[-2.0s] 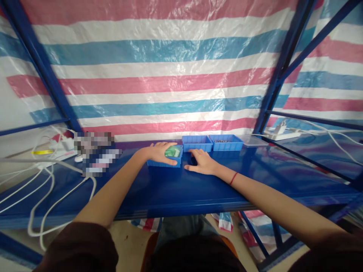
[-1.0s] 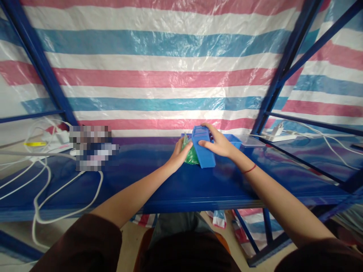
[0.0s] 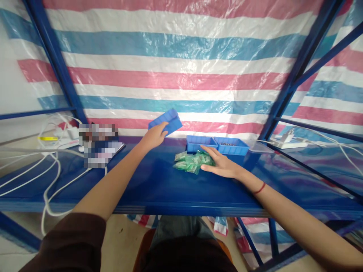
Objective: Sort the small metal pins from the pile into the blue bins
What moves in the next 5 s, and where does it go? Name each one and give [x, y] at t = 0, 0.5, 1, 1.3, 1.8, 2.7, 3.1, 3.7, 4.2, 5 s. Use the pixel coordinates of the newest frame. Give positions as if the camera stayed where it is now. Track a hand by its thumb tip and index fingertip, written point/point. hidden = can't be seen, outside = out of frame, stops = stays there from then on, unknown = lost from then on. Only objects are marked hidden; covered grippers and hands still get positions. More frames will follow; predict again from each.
blue plastic bin: [166, 122] [165, 139] stops
blue plastic bin: [201, 144] [201, 144] [201, 144] [200, 144] [236, 145] [271, 169] [269, 162] [250, 156] [219, 151] [214, 136]
pile of green packets: [193, 162] [192, 166] [193, 161] [201, 165] [204, 168] [199, 169] stops
bunch of small metal pins: hidden hidden hidden hidden hidden [263, 167] [250, 165] [228, 162] [208, 160] [215, 163]
left hand: [168, 133]/[170, 125] [182, 159]/[184, 146] [200, 174]/[196, 150] [200, 170]/[197, 148] [201, 172]/[201, 161] [226, 165]/[229, 165] [237, 171]/[231, 162] [211, 136]/[214, 134] [212, 176]/[208, 153] [215, 171]/[213, 158]
right hand: [203, 166]/[202, 144] [211, 177]/[205, 156] unknown

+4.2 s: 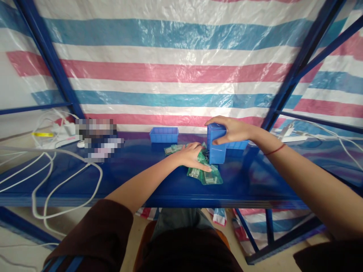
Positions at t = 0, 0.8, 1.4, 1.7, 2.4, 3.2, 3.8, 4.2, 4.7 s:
blue plastic bin: [217, 144] [212, 128] [195, 132] [194, 135] stops
blue plastic bin: [236, 143] [236, 143] [236, 143] [236, 143] [227, 140] [235, 137] [201, 132] [195, 134] [194, 134]
bunch of small metal pins: hidden hidden hidden hidden hidden [233, 138] [200, 140] [194, 141] [196, 146]
left hand: [210, 170]/[207, 148] [213, 165]/[211, 153] [171, 134]/[170, 136] [171, 135]/[171, 137] [192, 143]/[191, 135] [206, 169]/[199, 146] [210, 161]/[198, 135] [207, 156]/[198, 139] [204, 154]/[196, 140]
right hand: [215, 143]/[204, 126] [209, 139]/[201, 125] [201, 131]/[205, 129] [202, 138]/[203, 137] [221, 135]/[223, 129] [250, 125]/[252, 125] [207, 116]/[208, 113] [200, 117]/[201, 114] [196, 118]/[196, 116]

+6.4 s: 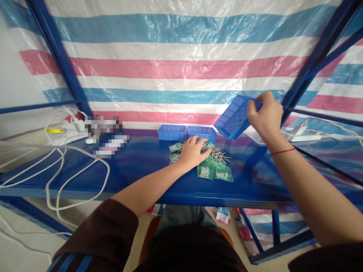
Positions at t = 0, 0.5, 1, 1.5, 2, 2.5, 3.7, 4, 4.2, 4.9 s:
blue plastic bin: [236, 117] [234, 127] [232, 137] stops
pile of green packets: [208, 166] [208, 166] [208, 166] [201, 162] [200, 160] [202, 161] [198, 159] [196, 159] [194, 160] [201, 159]
left hand: [210, 150]/[207, 140] [208, 147]/[206, 142] [203, 145]/[203, 140] [202, 145]/[199, 140] [197, 138]/[197, 133] [199, 142]/[199, 136] [200, 153]/[198, 143] [200, 144]/[198, 140] [198, 141]/[197, 138] [200, 145]/[193, 133]

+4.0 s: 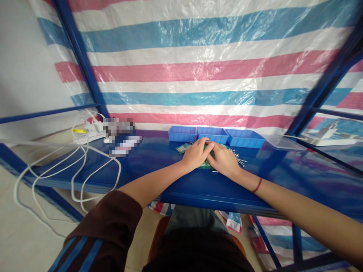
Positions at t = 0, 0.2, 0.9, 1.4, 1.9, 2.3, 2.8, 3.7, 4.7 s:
pile of green packets: [207, 161] [205, 162] [212, 161] [220, 165] [217, 163] [217, 160] [211, 161] stops
small green packet: hidden hidden [209, 141] [218, 135] [225, 135] [230, 131] [222, 132] [210, 142] [210, 140]
left hand: [211, 145]/[210, 141] [209, 143]/[208, 140] [212, 147]/[204, 134] [228, 176]/[232, 156] [230, 189]/[233, 188] [224, 175]/[225, 176] [215, 143]/[212, 137] [206, 131]/[211, 137] [200, 130]/[208, 132]
right hand: [208, 151]/[205, 144] [207, 147]/[204, 142] [216, 139]/[213, 139] [224, 135]/[221, 136] [230, 133]/[229, 136] [235, 132]/[234, 134] [227, 132]/[228, 136] [221, 141]/[213, 140] [221, 139]/[216, 138]

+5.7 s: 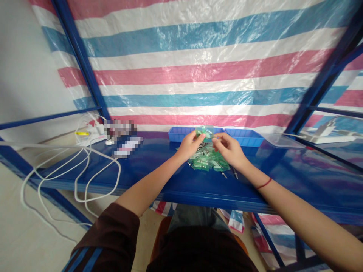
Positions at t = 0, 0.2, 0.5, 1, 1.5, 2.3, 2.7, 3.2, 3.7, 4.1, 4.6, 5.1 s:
small green packet: [204, 133] [182, 117] [183, 128] hidden hidden hidden hidden hidden hidden hidden hidden hidden
small green packet: hidden hidden hidden [216, 151] [211, 138] [208, 132] [208, 137] [197, 125] hidden hidden hidden hidden
small green packet: hidden hidden hidden hidden hidden hidden hidden hidden [209, 157] [211, 152] [209, 139] [207, 134]
left hand: [205, 135]/[205, 137] [181, 121]/[179, 117] [180, 126]/[178, 125] [205, 139]/[206, 142] [212, 143]/[209, 137] [206, 130]/[209, 135] [207, 137]/[211, 134] [193, 127]/[194, 124] [188, 134]/[184, 134] [205, 138]/[205, 139] [209, 138]/[205, 140] [209, 133]/[208, 138]
right hand: [213, 140]/[213, 141] [219, 135]/[219, 135] [219, 137]/[217, 137] [210, 155]/[210, 146] [215, 142]/[216, 135] [214, 134]/[211, 131] [213, 130]/[210, 134] [209, 137]/[211, 130] [204, 167]/[202, 158] [208, 146]/[211, 152] [206, 142]/[208, 140] [217, 138]/[211, 132]

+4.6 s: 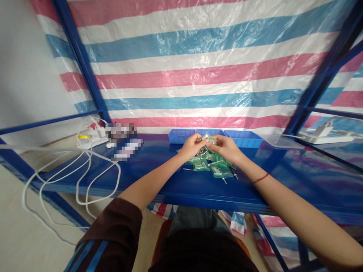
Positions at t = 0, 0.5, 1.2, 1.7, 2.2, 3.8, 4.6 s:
small green packet: [208, 141] [206, 136] [213, 135] [191, 125] hidden hidden hidden
small green packet: hidden hidden hidden hidden hidden [210, 142] [170, 126]
left hand: [208, 140]/[204, 142] [208, 134]/[207, 140] [209, 137]/[209, 135] [189, 129]/[188, 129] [179, 131]/[178, 131] [208, 132]/[212, 136] [170, 125]/[169, 123]
right hand: [205, 143]/[207, 142] [215, 140]/[210, 134] [213, 137]/[219, 130] [212, 140]/[213, 135] [215, 144]/[212, 143] [216, 140]/[211, 140] [217, 138]/[211, 136]

